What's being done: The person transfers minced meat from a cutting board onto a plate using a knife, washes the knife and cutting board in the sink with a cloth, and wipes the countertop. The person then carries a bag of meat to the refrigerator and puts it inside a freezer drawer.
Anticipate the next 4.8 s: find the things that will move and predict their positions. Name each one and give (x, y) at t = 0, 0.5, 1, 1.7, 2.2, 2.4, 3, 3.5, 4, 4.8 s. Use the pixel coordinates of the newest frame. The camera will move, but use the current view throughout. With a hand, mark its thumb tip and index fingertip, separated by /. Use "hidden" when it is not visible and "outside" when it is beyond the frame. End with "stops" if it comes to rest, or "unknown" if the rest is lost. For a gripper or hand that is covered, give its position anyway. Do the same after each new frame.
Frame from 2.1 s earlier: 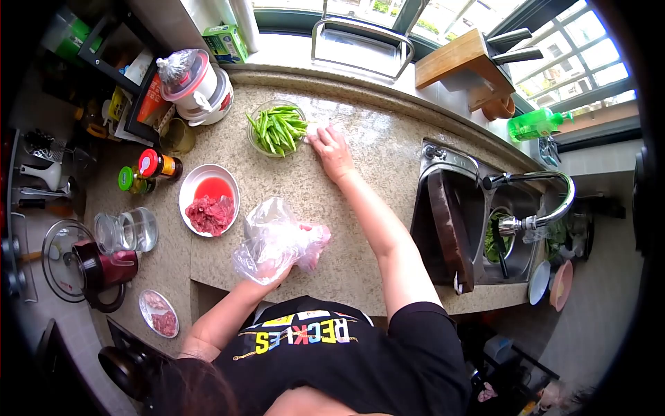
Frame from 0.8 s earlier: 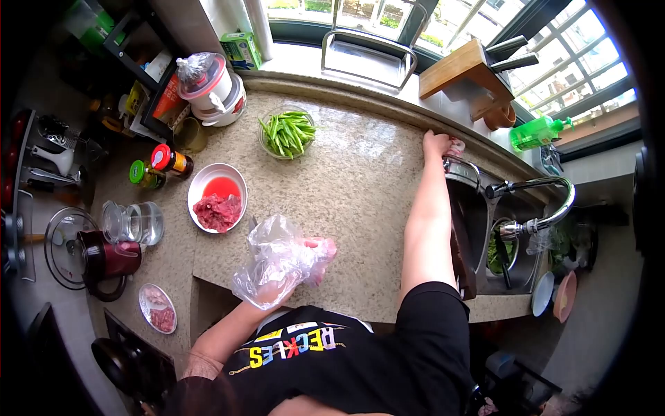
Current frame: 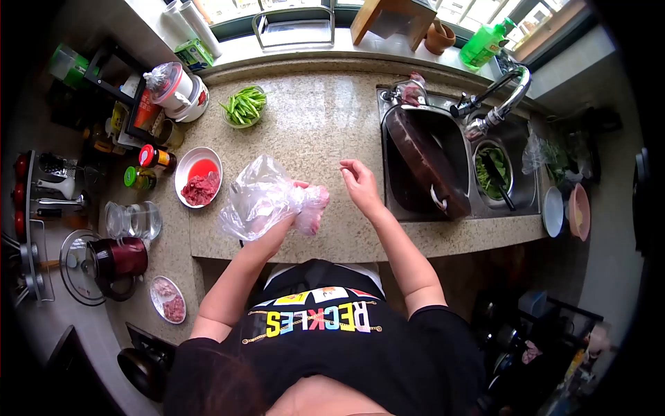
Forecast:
clear plastic bag of pink meat: (279, 202) (350, 244) (438, 311) outside outside outside outside outside outside outside
left hand: (303, 202)/(304, 187) (370, 261)/(379, 248) (445, 326)/(451, 316) outside outside outside outside outside outside outside
right hand: (344, 171)/(342, 164) (375, 292)/(375, 284) (400, 342)/(400, 336) (399, 404)/(401, 401) outside outside outside outside outside outside

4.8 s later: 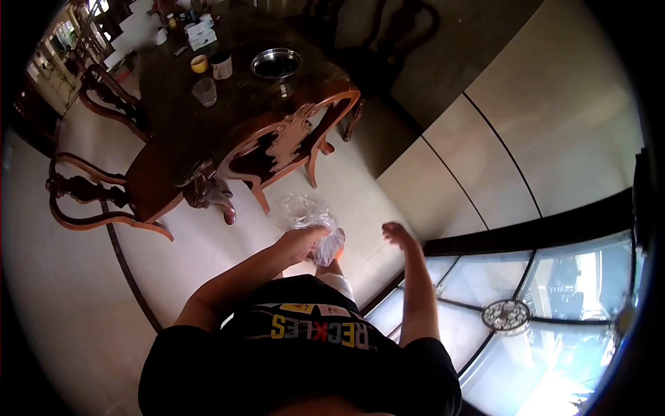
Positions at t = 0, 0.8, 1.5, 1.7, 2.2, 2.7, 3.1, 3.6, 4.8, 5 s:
clear plastic bag of pink meat: (314, 225) (352, 153) (393, 152) (402, 155) (424, 142) (432, 134) (472, 125) (501, 175) (486, 182) (485, 184)
beige freezer door: (481, 166) (486, 166) (484, 246) (491, 251) (521, 238) stops
translucent freezer drawer: hidden hidden (490, 143) (490, 143) (483, 158) (478, 162) (473, 173) (464, 175) stops
left hand: (325, 227)/(328, 232) (363, 157)/(363, 160) (403, 158)/(403, 159) (409, 160)/(408, 159) (431, 147)/(429, 145) (438, 145)/(439, 143) (479, 138)/(480, 138) (503, 180)/(508, 180) (487, 181)/(488, 173) (479, 184)/(481, 178)
right hand: (383, 228)/(383, 229) (440, 111)/(447, 102) (465, 256)/(486, 250) (474, 244)/(500, 243) (489, 184)/(486, 184) (493, 184)/(492, 186) (479, 198)/(479, 196) (479, 205)/(474, 205) (499, 195)/(499, 199) (506, 196)/(503, 198)

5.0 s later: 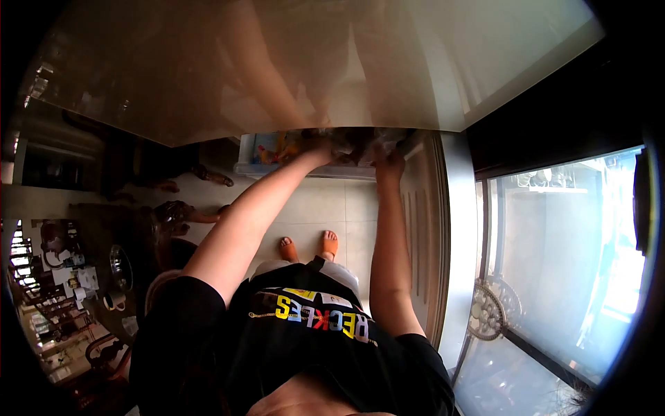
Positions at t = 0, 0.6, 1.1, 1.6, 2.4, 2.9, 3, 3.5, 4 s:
translucent freezer drawer: (312, 157) (312, 157) (312, 157) (312, 157) (315, 157) (318, 160) (319, 161) (318, 142) hidden
small clear bag of pale frozen food: (380, 147) (383, 145) (379, 160) (362, 176) (364, 192) (344, 185) (347, 189) (343, 143) (328, 152)
left hand: (332, 158)/(329, 142) (343, 170)/(353, 152) (345, 146)/(351, 143) (298, 179)/(298, 176) (306, 167)/(312, 167) (281, 166)/(286, 167) (283, 170)/(288, 170) (286, 119)/(290, 112) (323, 173)/(320, 149)
right hand: (375, 145)/(377, 147) (383, 144)/(383, 141) (383, 166)/(385, 161) (374, 185)/(374, 180) (373, 201)/(374, 193) (356, 182)/(354, 177) (359, 184)/(356, 178) (359, 125)/(357, 125) (334, 140)/(332, 135)

